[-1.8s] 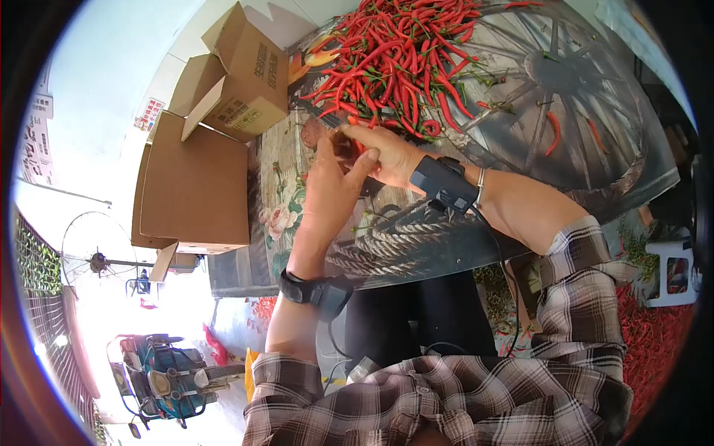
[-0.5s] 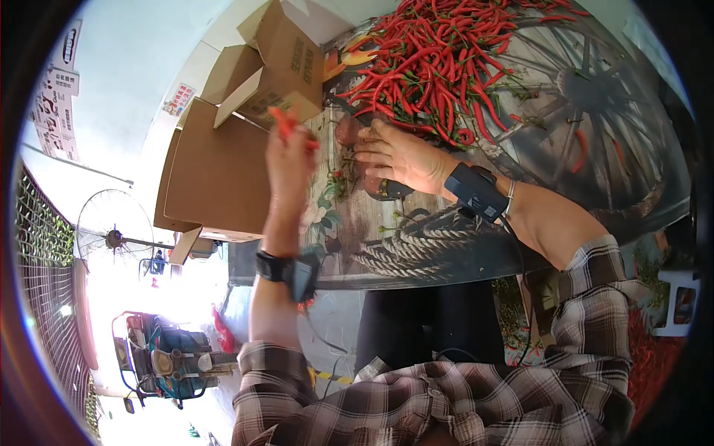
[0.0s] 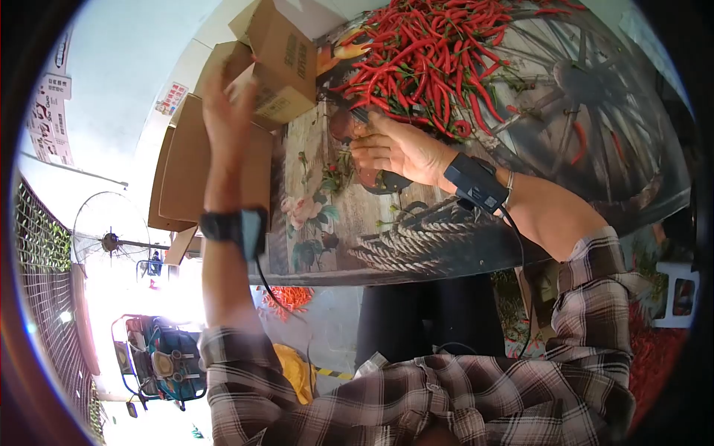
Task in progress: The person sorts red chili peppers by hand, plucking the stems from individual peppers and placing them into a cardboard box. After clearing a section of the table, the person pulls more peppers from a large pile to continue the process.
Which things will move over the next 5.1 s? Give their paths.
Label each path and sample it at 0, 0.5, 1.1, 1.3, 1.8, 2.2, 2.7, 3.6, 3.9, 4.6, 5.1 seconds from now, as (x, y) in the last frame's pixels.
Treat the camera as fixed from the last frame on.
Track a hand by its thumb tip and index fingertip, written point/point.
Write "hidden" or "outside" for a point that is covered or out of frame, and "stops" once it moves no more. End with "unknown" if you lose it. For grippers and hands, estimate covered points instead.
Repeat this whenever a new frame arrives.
clump of green chili stems: (336, 173) (345, 152) (345, 193) (345, 207) (345, 240) (334, 302) hidden hidden hidden hidden hidden
bunch of red chili peppers: hidden hidden hidden hidden hidden hidden hidden hidden (350, 133) (364, 169) (367, 173)
left hand: (256, 76)/(232, 57) (343, 157)/(327, 140) (372, 173)/(355, 143) (406, 215)/(392, 172) (354, 259)/(347, 248) (331, 310)/(329, 305) (315, 184)/(321, 167) (364, 133)/(368, 111) (341, 122)/(346, 119) (352, 130)/(360, 133) (349, 134)/(353, 139)
right hand: (375, 114)/(356, 136) (382, 106)/(364, 126) (385, 103)/(367, 122) (384, 104)/(371, 124) (380, 110)/(368, 131) (374, 117)/(362, 137) (372, 127)/(365, 143) (368, 143)/(360, 153) (367, 141)/(359, 151) (358, 156)/(367, 165) (358, 164)/(365, 170)

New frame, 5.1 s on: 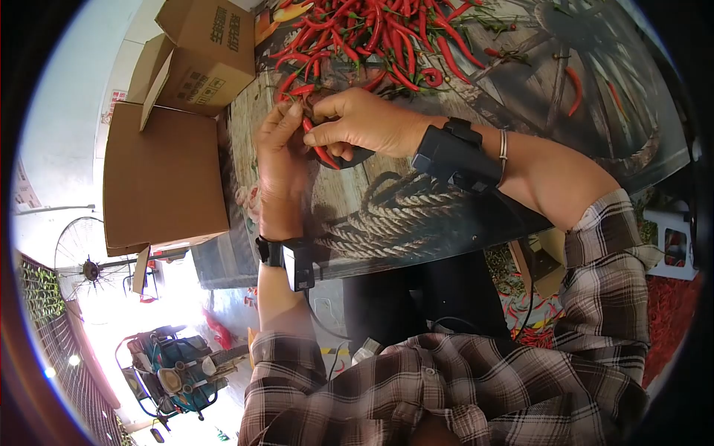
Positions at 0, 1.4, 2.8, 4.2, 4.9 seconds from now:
bunch of red chili peppers: (319, 147) (344, 122) (322, 125) (324, 146) (328, 144)
left hand: (291, 104)/(296, 108) (301, 97)/(293, 90) (294, 85)/(299, 86) (302, 89)/(309, 95) (303, 95)/(306, 91)
right hand: (306, 139)/(317, 145) (314, 107)/(308, 115) (310, 110)/(313, 116) (303, 145)/(315, 151) (304, 122)/(315, 136)

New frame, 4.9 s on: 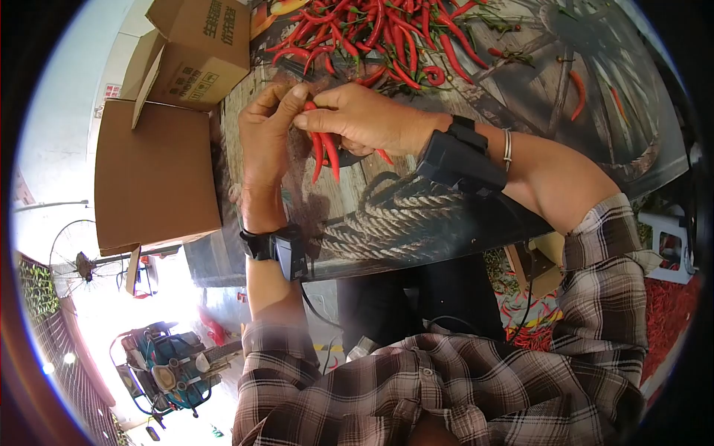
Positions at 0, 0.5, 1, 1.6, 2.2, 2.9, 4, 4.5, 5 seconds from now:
left hand: (300, 90)/(303, 87) (298, 89)/(311, 95) (288, 111)/(293, 106) (294, 121)/(296, 112) (294, 109)/(296, 106) (296, 108)/(300, 112) (283, 112)/(290, 105) stops
right hand: (301, 120)/(312, 134) (301, 148)/(321, 147) (300, 137)/(318, 147) (300, 143)/(317, 148) (299, 138)/(322, 149) (301, 144)/(323, 146) (303, 127)/(310, 136) (302, 130)/(305, 139) (303, 125)/(302, 139)

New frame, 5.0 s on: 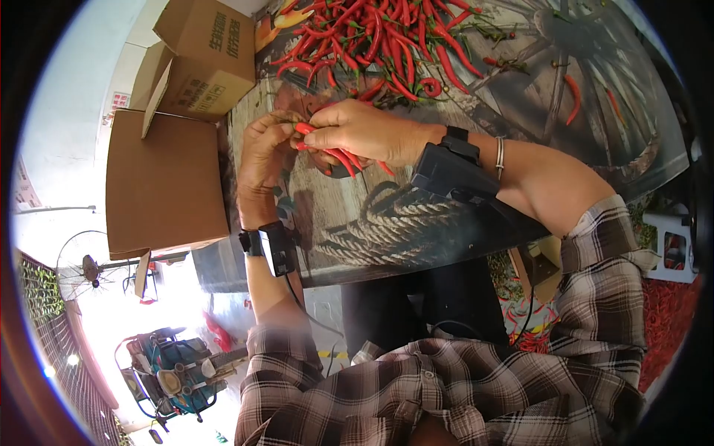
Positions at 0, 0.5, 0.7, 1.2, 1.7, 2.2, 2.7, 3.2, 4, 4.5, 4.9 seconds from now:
bunch of red chili peppers: (337, 152) (333, 148) (332, 141) (332, 143) (334, 150) (338, 141) (340, 130) (340, 129) (342, 123) (341, 122) (326, 144)
left hand: (288, 126)/(298, 118) (290, 123)/(300, 115) (278, 114)/(289, 110) (290, 118)/(296, 114) (292, 126)/(299, 120) (274, 104)/(277, 100) (280, 76)/(276, 47) (296, 91)/(302, 74) (280, 114)/(285, 113) (313, 141)/(305, 131) (296, 125)/(295, 124)
right hand: (306, 138)/(306, 151) (303, 136)/(306, 153) (308, 122)/(309, 141) (309, 124)/(309, 144) (307, 135)/(312, 153) (305, 134)/(301, 144) (314, 134)/(308, 129) (310, 135)/(310, 133) (313, 116)/(304, 113) (310, 116)/(307, 120) (306, 147)/(307, 148)

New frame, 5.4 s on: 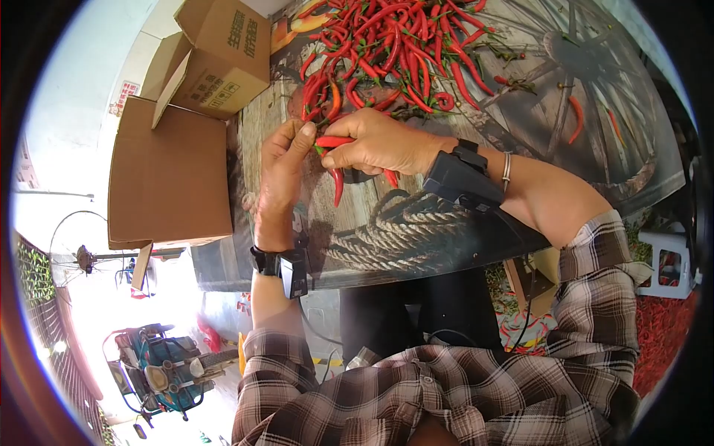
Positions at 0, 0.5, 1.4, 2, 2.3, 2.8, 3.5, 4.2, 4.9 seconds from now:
bunch of red chili peppers: (344, 156) (344, 147) (345, 145) (355, 131) (357, 131) (356, 132) (348, 147) (360, 130) (343, 158)
left hand: (311, 127)/(315, 135) (298, 120)/(300, 135) (257, 119)/(270, 127) (314, 122)/(307, 117) (269, 116)/(282, 115) (289, 116)/(285, 104) (296, 116)/(286, 107) (318, 131)/(309, 114) (287, 121)/(289, 129)
right hand: (325, 164)/(325, 162) (324, 152)/(323, 149) (325, 146)/(323, 147) (330, 124)/(321, 125) (328, 131)/(325, 131) (330, 128)/(318, 119) (333, 159)/(321, 149) (330, 120)/(330, 117) (327, 165)/(323, 162)

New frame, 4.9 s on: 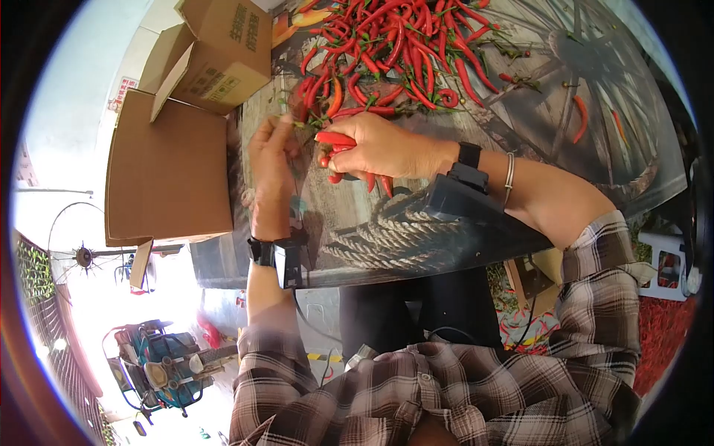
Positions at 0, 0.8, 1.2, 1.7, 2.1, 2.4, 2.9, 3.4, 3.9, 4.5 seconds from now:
bunch of red chili peppers: (345, 154) (356, 127) (359, 127) (355, 125) (354, 119) stops
left hand: (288, 116)/(290, 124) (304, 121)/(295, 112) (267, 109)/(270, 102) (312, 124)/(321, 114) (318, 136)/(327, 133) (324, 140)/(332, 141) (332, 144)/(333, 149) (327, 148)/(326, 153) (321, 135)/(325, 136) (315, 134)/(320, 123)
right hand: (329, 161)/(324, 158) (331, 120)/(332, 126) (333, 120)/(327, 118) (331, 117)/(324, 111) (333, 113)/(330, 107) (328, 123)/(322, 111) (324, 119)/(325, 115) (333, 106)/(331, 109) (336, 99)/(333, 103) (332, 106)/(331, 104)

